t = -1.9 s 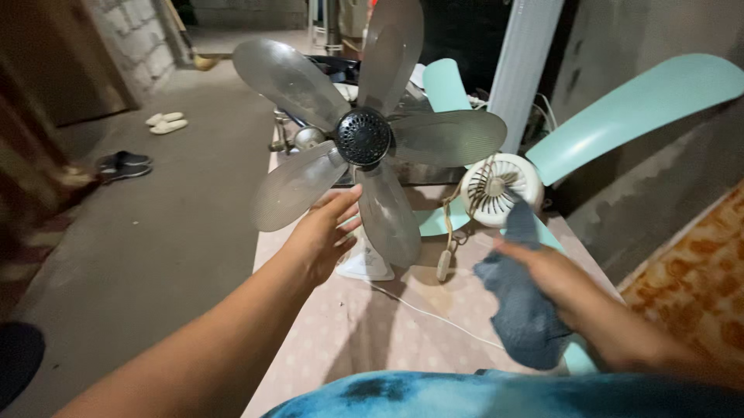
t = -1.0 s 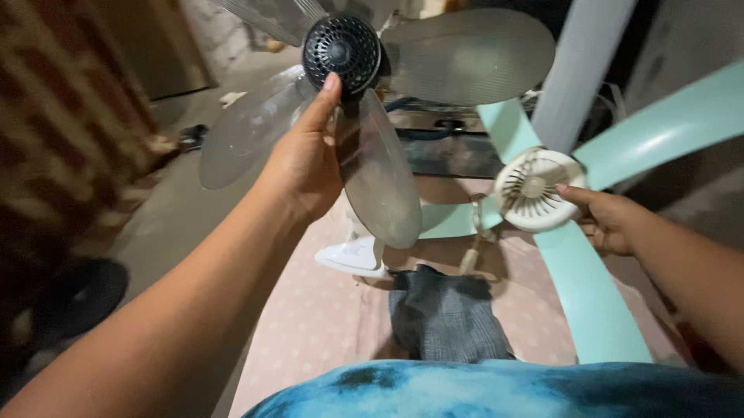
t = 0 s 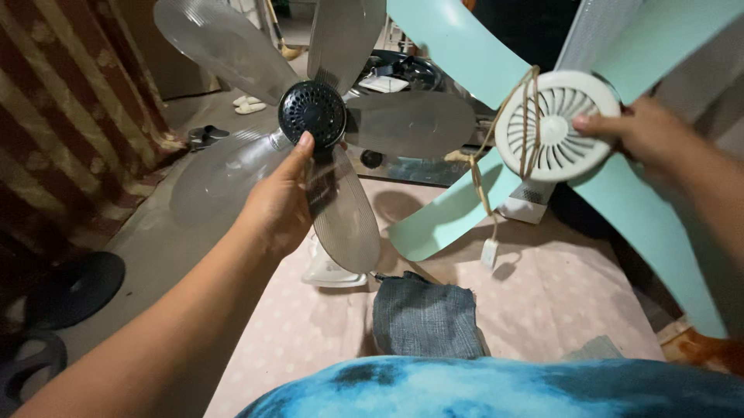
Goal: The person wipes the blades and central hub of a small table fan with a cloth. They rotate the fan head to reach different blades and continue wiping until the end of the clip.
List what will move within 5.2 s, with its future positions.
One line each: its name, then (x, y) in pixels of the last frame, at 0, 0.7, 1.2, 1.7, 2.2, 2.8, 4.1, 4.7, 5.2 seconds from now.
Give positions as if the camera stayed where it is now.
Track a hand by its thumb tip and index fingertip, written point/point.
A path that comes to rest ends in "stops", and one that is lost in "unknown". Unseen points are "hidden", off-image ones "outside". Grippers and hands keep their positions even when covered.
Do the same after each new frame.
small table fan with clear gray blades: (313, 116) (336, 140) (314, 140) (306, 147) (325, 144) (324, 134) (317, 138) (300, 136) (300, 136)
mint green ceiling fan: (557, 127) (534, 167) (524, 203) (505, 231) stops
light gray cloth: (593, 349) (593, 349) (593, 349) hidden hidden hidden (569, 398) (494, 265) (379, 229)
left hand: (306, 135)/(338, 144) (324, 159)/(347, 169) (305, 156)/(341, 162) (315, 207)/(322, 219) (342, 170)/(289, 96) (340, 158)/(313, 104) (342, 167)/(290, 112) (457, 211)/(466, 226) (345, 163)/(375, 178)
right hand: (577, 125)/(585, 126) (578, 162)/(574, 171) (569, 203)/(567, 214) (577, 236)/(601, 252) (380, 134)/(385, 117) (371, 142)/(379, 138) outside/(575, 367) (484, 210)/(486, 198) (369, 215)/(352, 161)

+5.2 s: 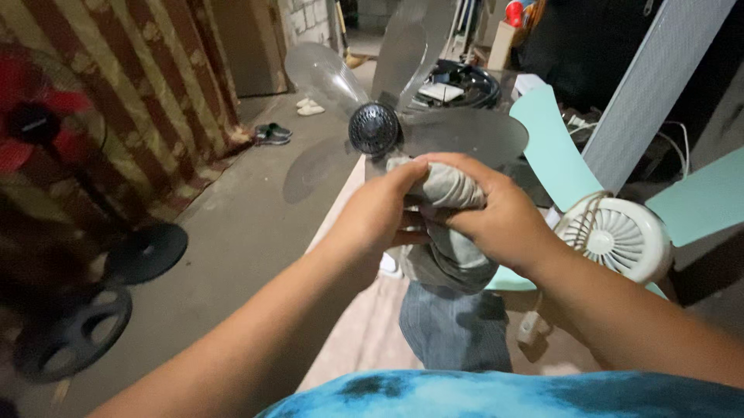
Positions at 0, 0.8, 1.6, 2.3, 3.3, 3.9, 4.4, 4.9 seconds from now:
small table fan with clear gray blades: (374, 130) (380, 149) (391, 139) (388, 141) (377, 134) (392, 132) (403, 131) (400, 126)
light gray cloth: (448, 223) (408, 35) (372, 42) (377, 18) (431, 28) (514, 83) (442, 83) (431, 48)
left hand: (416, 163)/(438, 180) (386, 4)/(426, 41) outside/(426, 20) outside/(428, 15) (396, 69)/(388, 29) (385, 165)/(393, 95) (404, 160)/(401, 100) (405, 155)/(393, 97)
right hand: (434, 211)/(422, 162) (428, 33)/(439, 14) (407, 93)/(392, 40) (398, 49)/(410, 0) (439, 4)/outside (559, 47)/(625, 20) (474, 107)/(477, 66) (449, 98)/(439, 47)

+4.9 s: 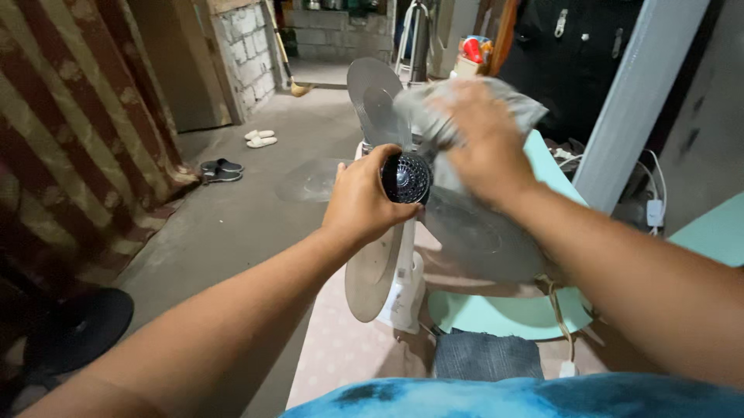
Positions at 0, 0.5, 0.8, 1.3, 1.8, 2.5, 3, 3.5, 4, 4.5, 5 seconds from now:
small table fan with clear gray blades: (407, 180) (405, 186) (410, 185) (409, 179) (403, 186) (412, 181) (410, 186) (412, 187) (410, 185) (408, 181) (384, 168)
light gray cloth: (465, 116) (429, 123) (524, 143) (514, 349) stops
left hand: (417, 211)/(397, 151) (415, 211)/(394, 166) (418, 215)/(401, 154) (419, 210)/(402, 145) (409, 220)/(405, 153) (411, 219)/(420, 149) (412, 218)/(417, 153) (427, 206)/(430, 166) (430, 203)/(430, 166) (422, 201)/(424, 163) (404, 178)/(355, 141)
right hand: (453, 147)/(441, 99) (441, 163)/(416, 120) (533, 105)/(552, 80) (529, 226)/(521, 222) (443, 197)/(424, 158) (453, 193)/(421, 154) (478, 156)/(494, 148) (479, 178)/(468, 171) (485, 172)/(474, 171) (477, 166)/(464, 162) (444, 256)/(428, 220)

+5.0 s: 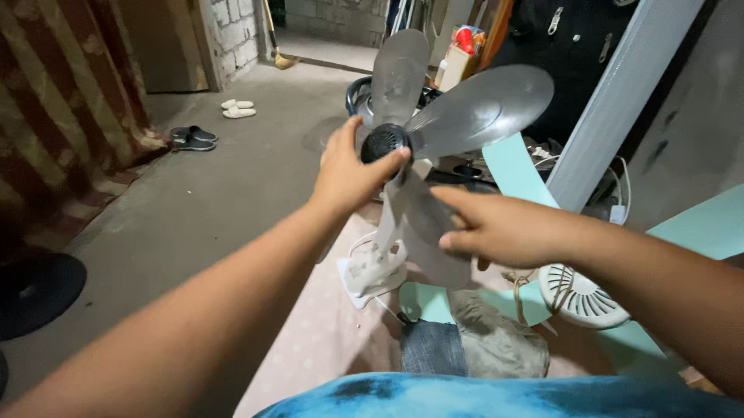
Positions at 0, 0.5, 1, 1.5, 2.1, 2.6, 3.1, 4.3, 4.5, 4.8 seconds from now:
small table fan with clear gray blades: (386, 146) (402, 144) (400, 147) (406, 145) (376, 122) (393, 154) (409, 176) (413, 171) (406, 170) (406, 176)
detachable clear gray fan blade: (430, 232) (474, 195) (431, 209) (433, 203) (522, 227) (491, 341) stops
left hand: (406, 159)/(355, 116) (395, 175)/(400, 102) (387, 180)/(395, 111) (392, 176)/(406, 114) (369, 152)/(356, 105) (397, 184)/(382, 128) (418, 214)/(423, 139) (412, 186)/(439, 126) (401, 183)/(425, 123) (402, 188)/(429, 134)
right hand: (444, 240)/(427, 203) (428, 180)/(452, 173) (415, 183)/(421, 184) (420, 181)/(429, 185) (496, 201)/(494, 211) (509, 250)/(509, 248) (517, 124)/(501, 142) (447, 214)/(454, 242) (424, 234)/(430, 272) (423, 236)/(434, 279)

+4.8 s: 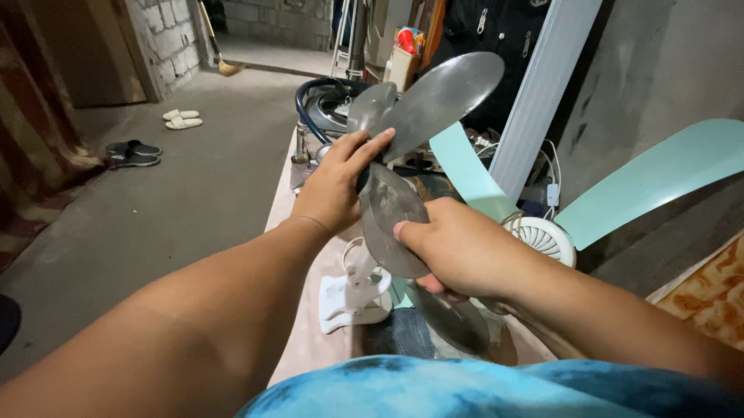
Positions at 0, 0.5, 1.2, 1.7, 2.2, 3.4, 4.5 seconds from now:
small table fan with clear gray blades: (372, 172) (378, 174) (362, 143) (364, 164) (346, 154) (346, 149) (383, 153)
left hand: (368, 185)/(389, 132) (386, 189)/(398, 132) (376, 168)/(348, 91) (363, 189)/(372, 122) (342, 175)/(357, 115) (355, 182)/(331, 104) (306, 172)/(329, 162)
right hand: (393, 226)/(407, 264) (412, 223)/(427, 252) (452, 139)/(457, 142) (388, 169)/(401, 174) (359, 172)/(360, 159) (389, 149)/(393, 139) (370, 192)/(381, 118)

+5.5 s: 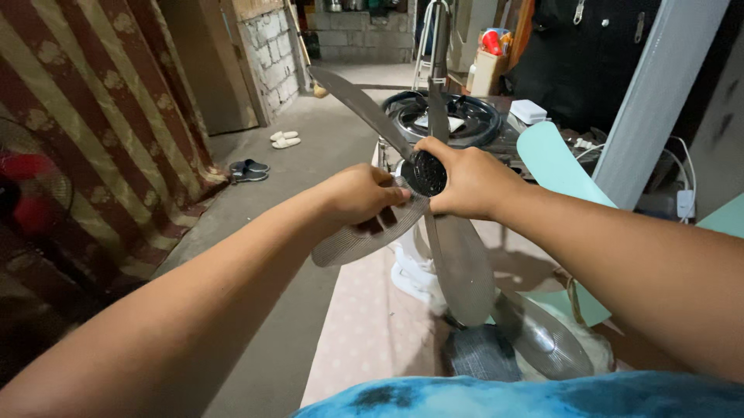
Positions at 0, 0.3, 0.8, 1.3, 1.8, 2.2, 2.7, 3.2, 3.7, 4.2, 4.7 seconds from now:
small table fan with clear gray blades: (425, 173) (414, 170) (410, 162) (436, 166) (448, 179) (430, 179) (458, 190) stops
light gray cloth: (575, 354) (575, 354) (575, 354) (575, 354) (575, 354) (575, 354) (575, 354) (537, 365) (670, 240) (592, 233) (512, 246)
detachable clear gray fan blade: (544, 338) (544, 338) (544, 338) (544, 338) (544, 338) (543, 318) (540, 300) (501, 290) (554, 243) (538, 237) (480, 261)
left hand: (406, 194)/(400, 205) (398, 194)/(390, 205) (397, 188)/(380, 206) (396, 199)/(392, 205) (391, 208)/(380, 211) (383, 217)/(368, 201) (482, 245)/(483, 239) (463, 244)/(512, 260) (488, 178)/(553, 205) (472, 161)/(545, 167) (436, 191)/(507, 196)
right hand: (434, 207)/(421, 151) (421, 201)/(407, 149) (421, 196)/(402, 138) (443, 204)/(426, 126) (507, 259)/(514, 211) (573, 317)/(570, 312) (573, 263)/(565, 262) (524, 350)/(528, 307) (588, 216)/(589, 167) (510, 177)/(518, 154) (460, 203)/(473, 181)

